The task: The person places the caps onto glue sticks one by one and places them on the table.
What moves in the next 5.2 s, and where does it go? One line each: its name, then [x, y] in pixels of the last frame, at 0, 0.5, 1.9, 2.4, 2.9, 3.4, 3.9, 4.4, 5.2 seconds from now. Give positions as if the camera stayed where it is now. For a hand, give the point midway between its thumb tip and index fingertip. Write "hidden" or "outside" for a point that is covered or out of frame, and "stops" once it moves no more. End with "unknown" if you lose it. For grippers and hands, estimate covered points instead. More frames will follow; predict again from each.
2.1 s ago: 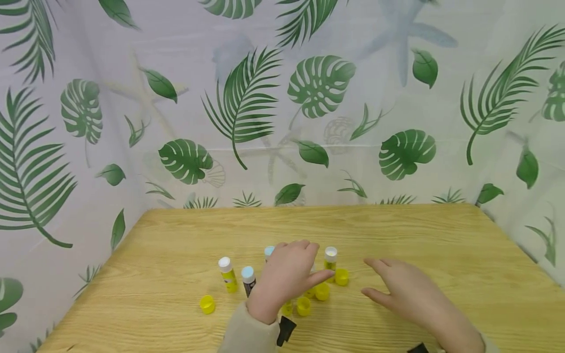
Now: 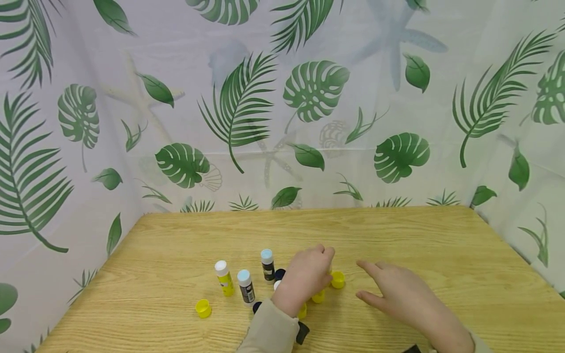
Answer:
yellow glue stick: hidden hidden [317, 246] [316, 246] [314, 251] [309, 251] [311, 249] [311, 253] [312, 257]
left hand: [336, 261] [334, 260] [326, 236] [328, 238] [329, 240] [319, 242] [322, 244] [317, 246] [317, 252]
right hand: [359, 272] [359, 272] [352, 266] [342, 251] [343, 252] [339, 256] [338, 260] [339, 265] [340, 275]

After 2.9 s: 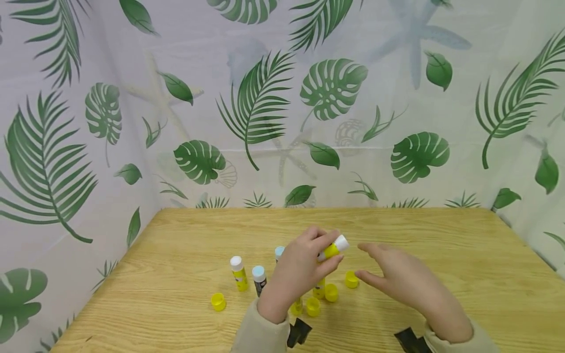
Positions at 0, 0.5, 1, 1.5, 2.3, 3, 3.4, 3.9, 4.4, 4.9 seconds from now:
yellow glue stick: [330, 250] [324, 250] [326, 248] [326, 252] [328, 256] [327, 258] stops
yellow glue stick cap: [351, 279] [351, 279] [351, 279] [351, 279] [352, 279] [356, 288] [356, 287] [354, 259] stops
left hand: [345, 240] [335, 241] [338, 243] [333, 245] [333, 251] [332, 255] stops
right hand: [359, 253] [354, 256] [353, 260] [353, 265] [354, 275] [356, 281] [358, 279] [350, 256] stops

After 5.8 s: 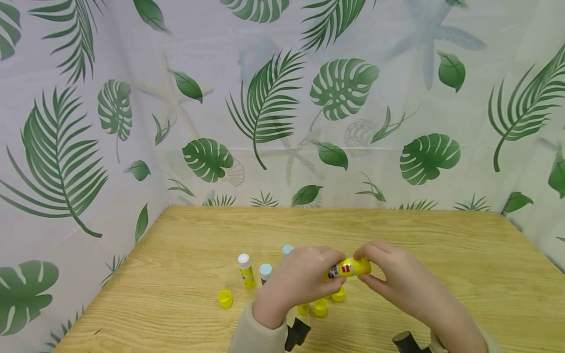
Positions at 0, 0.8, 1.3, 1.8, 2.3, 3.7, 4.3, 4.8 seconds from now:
yellow glue stick: [340, 269] [337, 261] [335, 259] [336, 259] [337, 259] [336, 252] [364, 250] [373, 250]
yellow glue stick cap: [361, 266] [360, 260] [357, 258] [359, 258] [360, 257] [353, 241] [381, 237] [380, 238]
left hand: [348, 263] [348, 255] [342, 255] [344, 255] [346, 255] [345, 251] [338, 252] [336, 255]
right hand: [358, 262] [361, 254] [360, 254] [360, 254] [361, 254] [350, 236] [374, 234] [376, 234]

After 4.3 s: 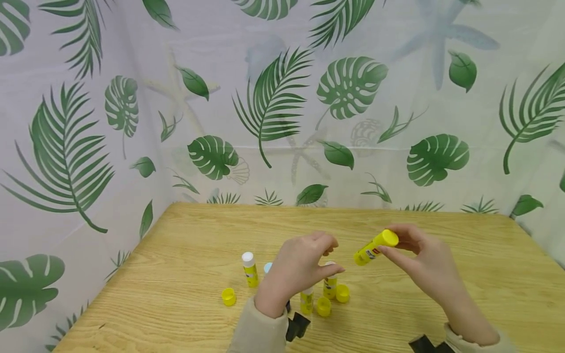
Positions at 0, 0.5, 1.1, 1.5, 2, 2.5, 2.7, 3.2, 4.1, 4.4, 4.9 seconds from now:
yellow glue stick: [371, 251] [380, 251] [395, 265] [396, 268] [397, 267] [397, 267] [397, 268] stops
yellow glue stick cap: [388, 238] [388, 239] [397, 249] [398, 251] [400, 251] [401, 251] [402, 252] [403, 252] stops
left hand: [343, 253] [341, 255] [342, 260] [341, 261] [341, 261] [341, 261] [342, 261] [340, 261] [339, 259] [343, 260] [341, 269]
right hand: [381, 236] [382, 235] [392, 244] [393, 246] [393, 246] [393, 246] [393, 246] [394, 247] [397, 242] [396, 239] [390, 242]

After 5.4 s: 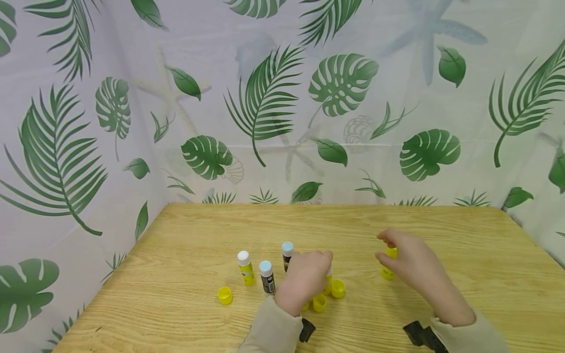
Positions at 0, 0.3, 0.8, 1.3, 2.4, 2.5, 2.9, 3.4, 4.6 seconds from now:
yellow glue stick: [327, 280] [325, 280] [325, 267] [323, 252] [335, 248] [335, 248] [337, 247] [337, 247] [340, 255]
yellow glue stick cap: [338, 288] [338, 288] [338, 288] [338, 288] [338, 292] [338, 292] [342, 300] [333, 285] [363, 251]
left hand: [331, 266] [328, 263] [327, 254] [332, 241] [342, 232] [342, 234] [344, 235] [345, 235] [347, 249]
right hand: [377, 241] [376, 242] [374, 243] [365, 250] [341, 287] [341, 288] [344, 294] [334, 272] [361, 246]

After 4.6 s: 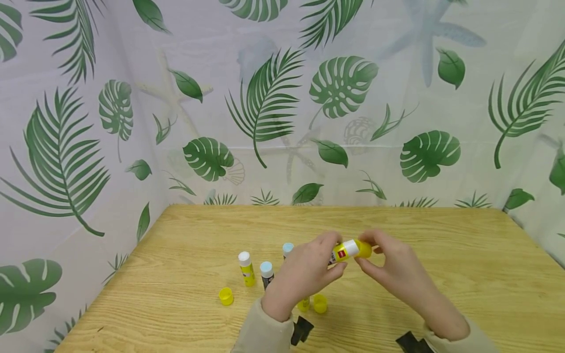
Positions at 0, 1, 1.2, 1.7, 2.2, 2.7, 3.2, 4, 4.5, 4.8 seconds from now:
yellow glue stick: [340, 253] [340, 260] [340, 261] [341, 262] [345, 266] [343, 266] [340, 267] [354, 261] [371, 261] [372, 264]
yellow glue stick cap: [363, 249] [358, 256] [359, 257] [358, 258] [364, 261] [363, 263] [359, 262] [368, 248] [374, 247] [374, 250]
left hand: [347, 248] [349, 253] [350, 254] [350, 256] [355, 261] [353, 259] [352, 259] [340, 263] [333, 263] unknown
right hand: [361, 245] [356, 253] [356, 253] [355, 251] [360, 258] [359, 261] [357, 259] [362, 247] [371, 243] [372, 244]

